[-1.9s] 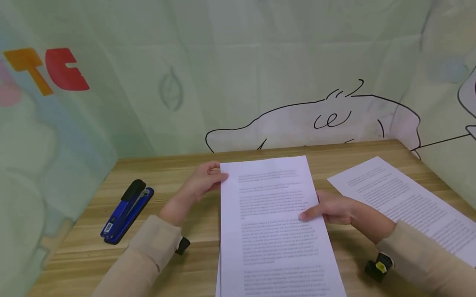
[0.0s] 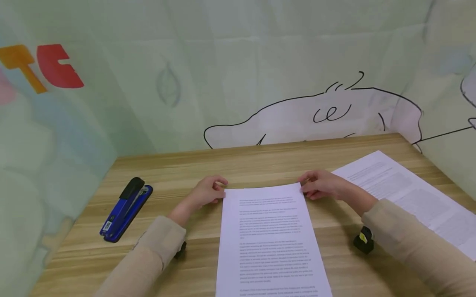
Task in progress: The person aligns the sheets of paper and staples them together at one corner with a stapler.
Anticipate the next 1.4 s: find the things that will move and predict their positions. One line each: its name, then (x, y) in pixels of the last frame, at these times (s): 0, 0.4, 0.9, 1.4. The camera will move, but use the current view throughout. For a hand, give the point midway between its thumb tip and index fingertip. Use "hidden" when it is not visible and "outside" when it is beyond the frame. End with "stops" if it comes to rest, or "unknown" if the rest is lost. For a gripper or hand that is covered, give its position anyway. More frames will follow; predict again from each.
left hand: (218, 188) (222, 180) (239, 173) unknown
right hand: (289, 186) (293, 182) (307, 174) unknown

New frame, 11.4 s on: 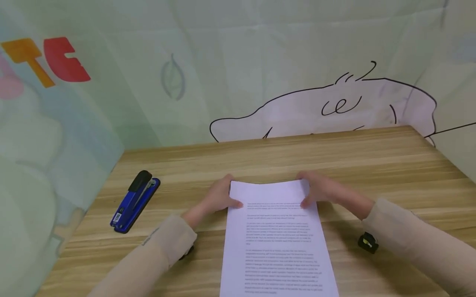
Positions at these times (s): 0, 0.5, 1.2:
right hand: (289, 192) (294, 202) unknown

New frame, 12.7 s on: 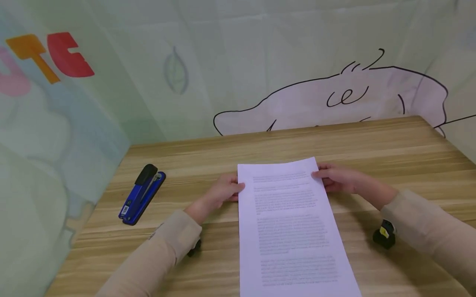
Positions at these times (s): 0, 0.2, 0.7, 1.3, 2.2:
left hand: (238, 184) (240, 187) (233, 187) (158, 166) unknown

